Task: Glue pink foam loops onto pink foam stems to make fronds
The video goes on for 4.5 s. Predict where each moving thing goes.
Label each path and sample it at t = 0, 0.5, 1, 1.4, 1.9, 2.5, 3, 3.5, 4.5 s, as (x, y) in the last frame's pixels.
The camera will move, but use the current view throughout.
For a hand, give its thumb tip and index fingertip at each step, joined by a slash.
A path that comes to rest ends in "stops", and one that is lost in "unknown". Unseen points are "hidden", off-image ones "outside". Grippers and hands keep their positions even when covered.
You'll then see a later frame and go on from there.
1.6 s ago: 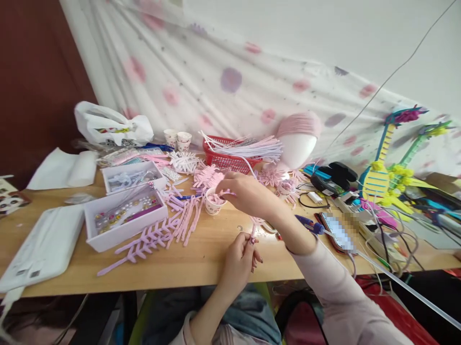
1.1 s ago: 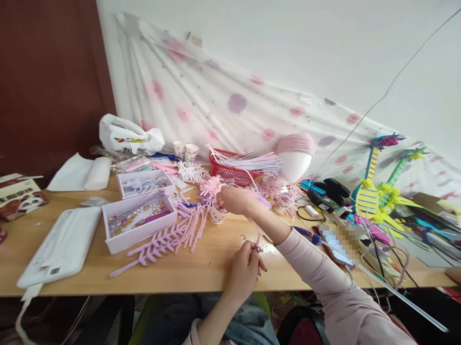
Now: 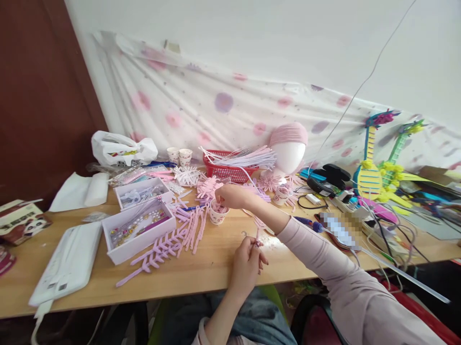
pink foam frond: (259, 223) (260, 221) (260, 217) (260, 218) (260, 215) (253, 211) (252, 200) (251, 195) (257, 208)
short pink foam strip: hidden hidden hidden hidden (219, 190) hidden hidden (267, 252) (274, 235)
left hand: (259, 243)/(261, 247) (261, 242)/(260, 247) (262, 240)/(259, 246) (263, 239)/(260, 246) (260, 240)/(259, 247) (256, 237)/(256, 245) (254, 227)/(254, 229) (252, 222)/(251, 225) (259, 230)/(258, 238)
right hand: (224, 202)/(219, 204) (220, 199)/(220, 201) (235, 197)/(225, 199) (228, 195)/(217, 195) (225, 194)/(215, 193) (280, 258)/(279, 255) (270, 253)/(273, 254) (274, 259)/(279, 255) (284, 235)/(283, 239)

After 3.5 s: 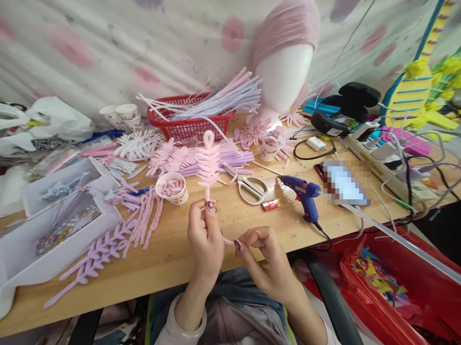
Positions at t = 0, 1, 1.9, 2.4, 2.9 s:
pink foam frond: (208, 163) (221, 179) (230, 191) stops
short pink foam strip: (229, 241) (241, 218) (228, 210) stops
left hand: (209, 205)/(212, 205) (221, 212)/(224, 220) (223, 223)/(230, 230) stops
right hand: (241, 247)/(245, 244) (254, 217)/(253, 221) (235, 206)/(236, 211) (236, 208)/(238, 216) (237, 207)/(238, 216)

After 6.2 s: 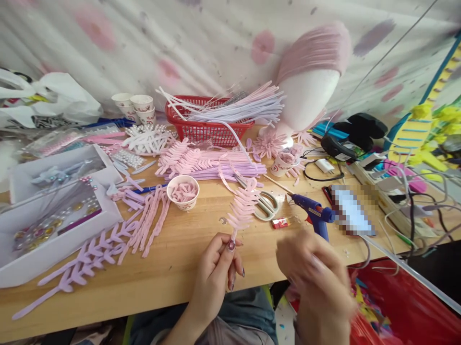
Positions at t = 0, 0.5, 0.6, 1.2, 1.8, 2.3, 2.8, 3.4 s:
pink foam frond: (243, 205) (245, 205) (245, 205) (251, 209) (253, 209) (247, 205) (238, 203) (242, 202)
blue hot glue gun: (315, 213) (315, 213) (315, 213) (315, 213) (315, 213) (315, 211) (309, 275) (289, 268)
right hand: (278, 240)/(269, 237) (249, 228)/(248, 231) (249, 228)/(249, 232) (253, 228)/(254, 236) (259, 228)/(257, 233) (302, 215)/(311, 218) (286, 271)/(283, 270) (266, 265)/(281, 276)

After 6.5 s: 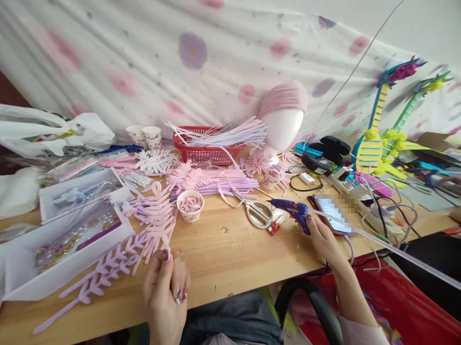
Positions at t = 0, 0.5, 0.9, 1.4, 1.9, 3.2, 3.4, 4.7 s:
pink foam frond: (158, 213) (157, 211) (158, 216) (162, 213) (161, 214) (202, 194) (189, 197) (190, 193)
blue hot glue gun: (295, 211) (284, 223) stops
short pink foam strip: (162, 230) (161, 228) (160, 232) (163, 230) (163, 231) (205, 213) (195, 216) (196, 211)
short pink foam strip: hidden hidden hidden hidden (197, 191) (224, 257) (223, 257) (227, 254)
left hand: (173, 250)/(180, 257) (172, 244)/(178, 251) (166, 249)/(177, 255) (164, 250)/(177, 257) (167, 248)/(178, 254) (208, 227)/(213, 237) (203, 226)/(209, 237) (204, 223)/(211, 233)
right hand: (306, 216)/(301, 229) (311, 230)/(315, 241) (229, 197)/(232, 201) (196, 196)/(193, 207) (198, 191)/(198, 197) (224, 254)/(223, 258) (224, 253)/(224, 260) (234, 246)/(231, 250)

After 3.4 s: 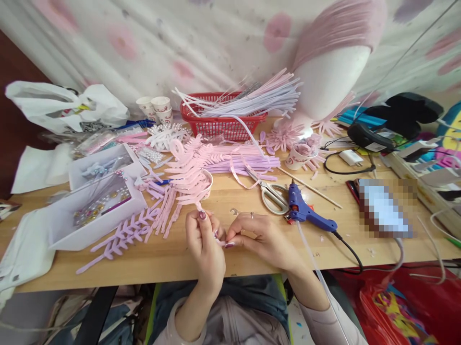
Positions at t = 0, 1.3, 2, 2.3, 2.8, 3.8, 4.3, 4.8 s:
pink foam frond: (189, 176) (191, 172) (203, 168) (204, 172) (246, 188) (246, 188) (242, 192) (244, 192)
short pink foam strip: (196, 197) (197, 191) (207, 188) (210, 189) (243, 199) (242, 199) (238, 205) (240, 205)
short pink foam strip: (224, 243) (229, 240) (235, 235) (245, 226) (244, 208) (242, 209) (236, 212) (237, 212)
left hand: (203, 209)/(211, 220) (205, 206)/(214, 216) (212, 207)/(219, 215) (218, 206)/(224, 218) (240, 217)/(241, 231) (238, 219)/(240, 233) (235, 222)/(236, 237) (235, 223)/(236, 237)
right hand: (226, 239)/(225, 245) (237, 233)/(236, 235) (246, 226)/(245, 229) (256, 220)/(255, 223) (256, 206)/(254, 209) (253, 209)/(254, 206) (307, 246)/(322, 251) unknown

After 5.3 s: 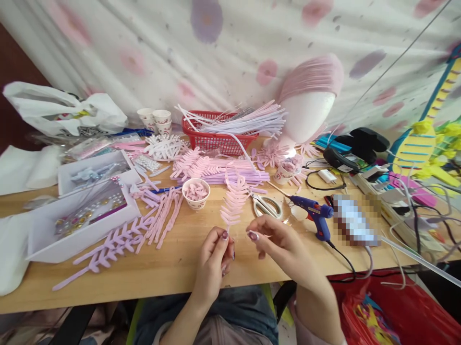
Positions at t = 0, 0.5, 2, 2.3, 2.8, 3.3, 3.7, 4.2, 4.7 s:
pink foam frond: (235, 200) (234, 201) (231, 201) (233, 202) (242, 208) (240, 200) stops
blue hot glue gun: (316, 212) (316, 212) (315, 211) (325, 213) (313, 244) (295, 246) (286, 249) (274, 248) (274, 248)
right hand: (249, 234)/(249, 238) (235, 224)/(237, 225) (311, 219)/(319, 219) (315, 217)/(317, 220) (296, 242)/(292, 251) (280, 247)/(273, 254) (275, 251)/(271, 260) (258, 248)/(269, 260) (257, 248)/(269, 261)

